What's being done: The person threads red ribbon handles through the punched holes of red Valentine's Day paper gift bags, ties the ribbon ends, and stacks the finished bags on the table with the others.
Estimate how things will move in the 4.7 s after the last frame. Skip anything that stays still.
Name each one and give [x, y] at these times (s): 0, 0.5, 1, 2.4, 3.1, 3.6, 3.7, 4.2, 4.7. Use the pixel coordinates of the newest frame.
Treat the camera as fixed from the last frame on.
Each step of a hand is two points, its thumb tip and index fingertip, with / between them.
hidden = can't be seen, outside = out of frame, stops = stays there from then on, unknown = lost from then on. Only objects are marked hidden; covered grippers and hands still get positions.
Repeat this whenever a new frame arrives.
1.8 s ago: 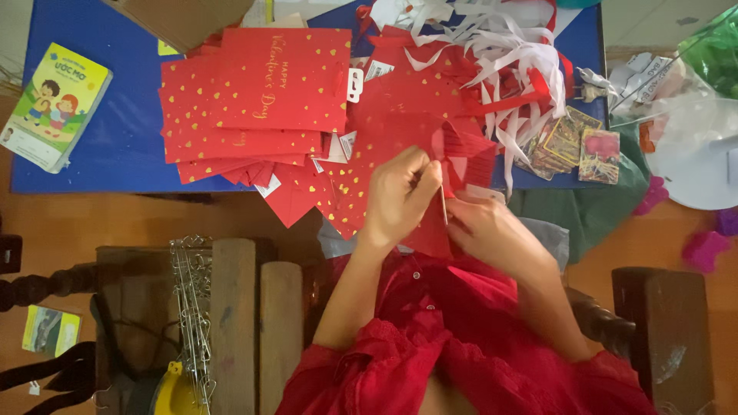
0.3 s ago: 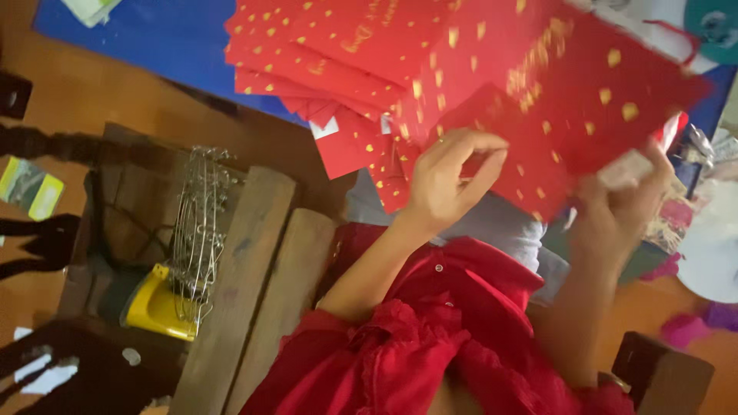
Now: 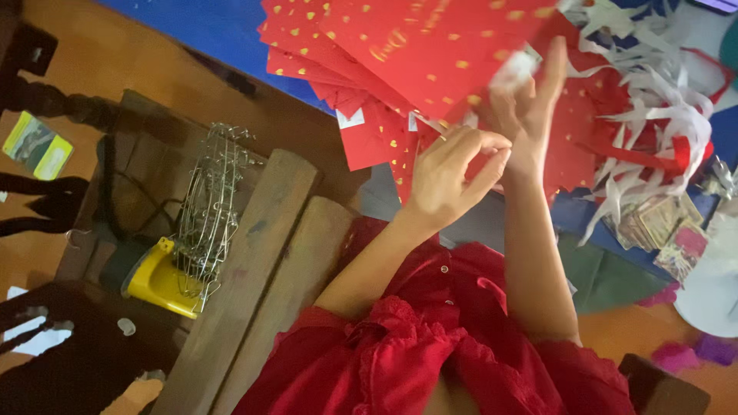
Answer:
red Valentine's Day gift bag: [459, 37] [402, 37] stops
red Valentine's Day gift bag: [565, 133] [565, 133] [599, 146] [634, 165] [587, 178] [597, 183] [595, 182] [586, 178] [615, 179]
red ribbon handle: hidden hidden hidden hidden [598, 217] [597, 217] [609, 214] [650, 145] [627, 191]
left hand: [503, 154]/[502, 144] [538, 180]/[543, 155] [545, 201]/[557, 158] [514, 174]/[513, 165] [488, 197]/[485, 190] [538, 211]/[539, 158] [536, 206]/[541, 155] [522, 198]/[525, 159] [509, 195]/[512, 183]
right hand: [503, 98]/[556, 47] [567, 180]/[571, 160] [564, 194]/[572, 174] [590, 188]/[593, 187] [518, 226]/[519, 224] [521, 231]/[524, 228] [547, 225]/[550, 221] [647, 143]/[645, 141] [549, 182]/[555, 172]

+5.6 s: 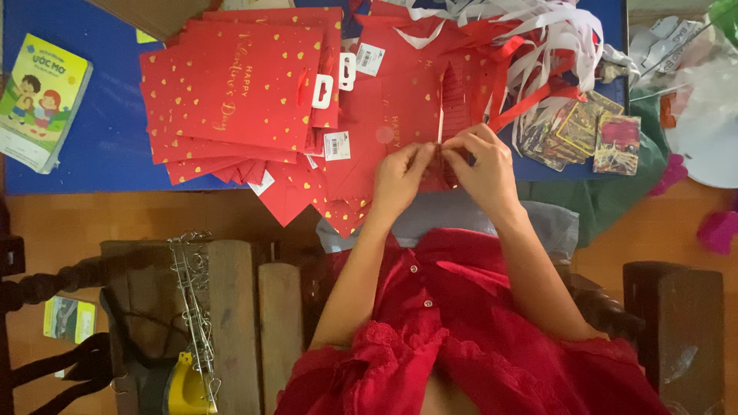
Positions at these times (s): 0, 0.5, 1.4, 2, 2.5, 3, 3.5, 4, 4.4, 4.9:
red ribbon handle: [513, 113] [514, 114] [406, 129] [376, 130] [442, 139] [392, 163] [416, 190] [422, 201] [425, 207] [416, 207]
left hand: [432, 148]/[432, 152] [420, 142]/[422, 141] [398, 131]/[408, 135] [390, 133]/[400, 132] [439, 152]/[441, 155] [343, 165]/[348, 160] [382, 133]/[385, 115] [436, 120]/[435, 113] [438, 126]/[437, 121] [436, 125]/[431, 122]
right hand: [448, 153]/[448, 144] [448, 152]/[449, 142] [458, 151]/[455, 142] [456, 149]/[456, 140] [456, 144]/[465, 125] [460, 139]/[468, 123] [462, 141]/[470, 117] [463, 148]/[468, 106] [462, 150]/[460, 110] [459, 158]/[450, 121]

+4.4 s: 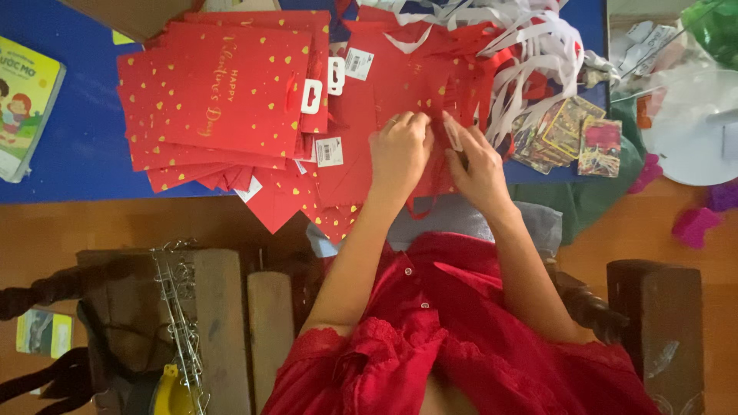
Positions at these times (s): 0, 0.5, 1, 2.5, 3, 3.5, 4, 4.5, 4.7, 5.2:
red Valentine's Day gift bag: [385, 134] [385, 135] [387, 161] [385, 159] [385, 160] [385, 159] [386, 159] [420, 177] [417, 171] [415, 188]
red ribbon handle: [415, 210] [407, 212] [411, 224] [440, 148] [462, 134] [488, 136] [516, 130] [458, 157] [435, 167] hidden
left hand: [426, 129]/[425, 124] [425, 128]/[419, 125] [434, 148]/[431, 146] [435, 141]/[423, 149] [436, 142]/[425, 149] [436, 142]/[426, 151] [435, 140]/[421, 151] [434, 154]/[424, 162] [423, 145]/[412, 157] [424, 163]/[425, 167]
right hand: [450, 153]/[448, 113] [447, 161]/[439, 124] [472, 182]/[450, 151] [442, 151]/[444, 142] [459, 151]/[463, 133] [500, 131]/[497, 132] [605, 127]/[584, 123] [426, 187]/[423, 178] [441, 192]/[438, 153] [440, 179]/[448, 158]

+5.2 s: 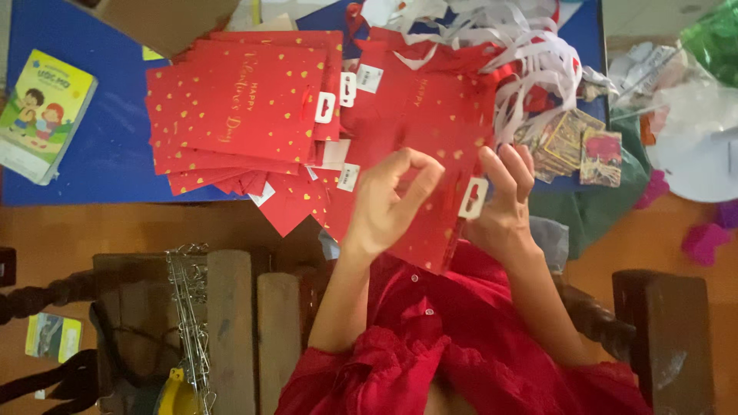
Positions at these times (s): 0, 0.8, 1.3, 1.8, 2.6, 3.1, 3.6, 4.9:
red Valentine's Day gift bag: [422, 196] [417, 129] [399, 132] [401, 128] stops
left hand: [431, 170]/[432, 173] [467, 190]/[445, 147] [418, 151]/[410, 150] [420, 153]/[410, 159] [434, 165]/[423, 170] [436, 167]/[421, 173] [432, 166]/[417, 174] [428, 173]/[426, 170]
right hand: [447, 188]/[454, 167] [464, 174]/[462, 154] [514, 130]/[511, 116] [485, 83]/[489, 74] [469, 156]/[464, 137] [465, 139]/[472, 138] [519, 145]/[515, 140] [449, 178]/[453, 168]

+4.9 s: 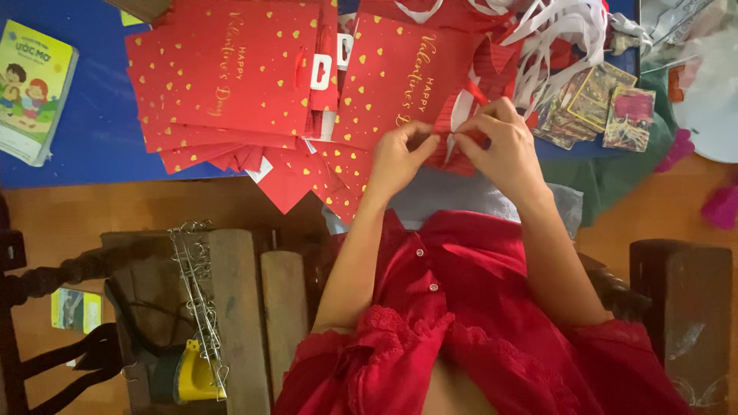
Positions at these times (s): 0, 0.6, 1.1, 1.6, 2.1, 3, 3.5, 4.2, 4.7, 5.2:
red Valentine's Day gift bag: [411, 90] [413, 87] [412, 86] [416, 87] [417, 88] [420, 91] [416, 127] stops
red ribbon handle: [528, 120] [530, 121] [530, 123] [431, 118] [405, 99] [420, 135] [412, 146] [465, 157] [459, 150] [463, 126]
left hand: [436, 138]/[434, 134] [443, 130]/[445, 123] [441, 130]/[441, 126] [414, 108]/[419, 110] [416, 110]/[415, 116] [397, 118]/[405, 123] [336, 113]/[351, 101] [463, 113]/[463, 110] [466, 111]/[463, 115] [448, 108]/[448, 106]
right hand: [459, 143]/[463, 131] [459, 134]/[461, 128] [457, 134]/[461, 128] [456, 137]/[459, 133] [454, 135]/[459, 131] [470, 123]/[481, 114] [482, 145]/[482, 133] [474, 128]/[482, 88] [487, 118]/[483, 107] [493, 110]/[489, 104]

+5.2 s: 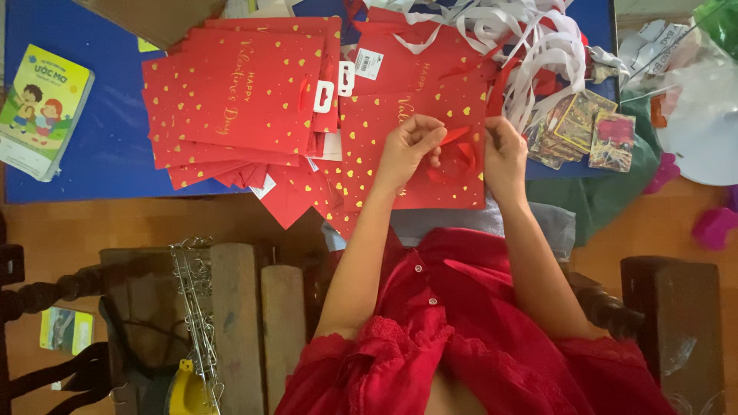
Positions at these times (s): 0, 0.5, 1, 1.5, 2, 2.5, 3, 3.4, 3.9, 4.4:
red Valentine's Day gift bag: [413, 150] [414, 148] [415, 150] [416, 151] [416, 151] [415, 151] [407, 149] [416, 157] [428, 173] [421, 171]
red ribbon handle: [457, 148] [454, 126] [455, 128] [493, 125] [498, 135] [506, 123] [465, 116] [447, 143] [467, 154] [460, 141]
left hand: [442, 131]/[442, 129] [429, 118]/[430, 122] [429, 121]/[430, 123] [441, 131]/[441, 128] [447, 137]/[448, 130] [489, 170]/[451, 121] [455, 158]/[438, 107] [435, 157]/[425, 100] [442, 175]/[445, 123] [424, 165]/[419, 115]
right hand: [484, 133]/[480, 127] [483, 133]/[485, 115] [490, 132]/[488, 113] [515, 118]/[520, 111] [522, 119]/[525, 117] [593, 109]/[572, 111] [499, 134]/[465, 129] [458, 156]/[437, 158] [457, 206]/[457, 194] [507, 188]/[476, 170]

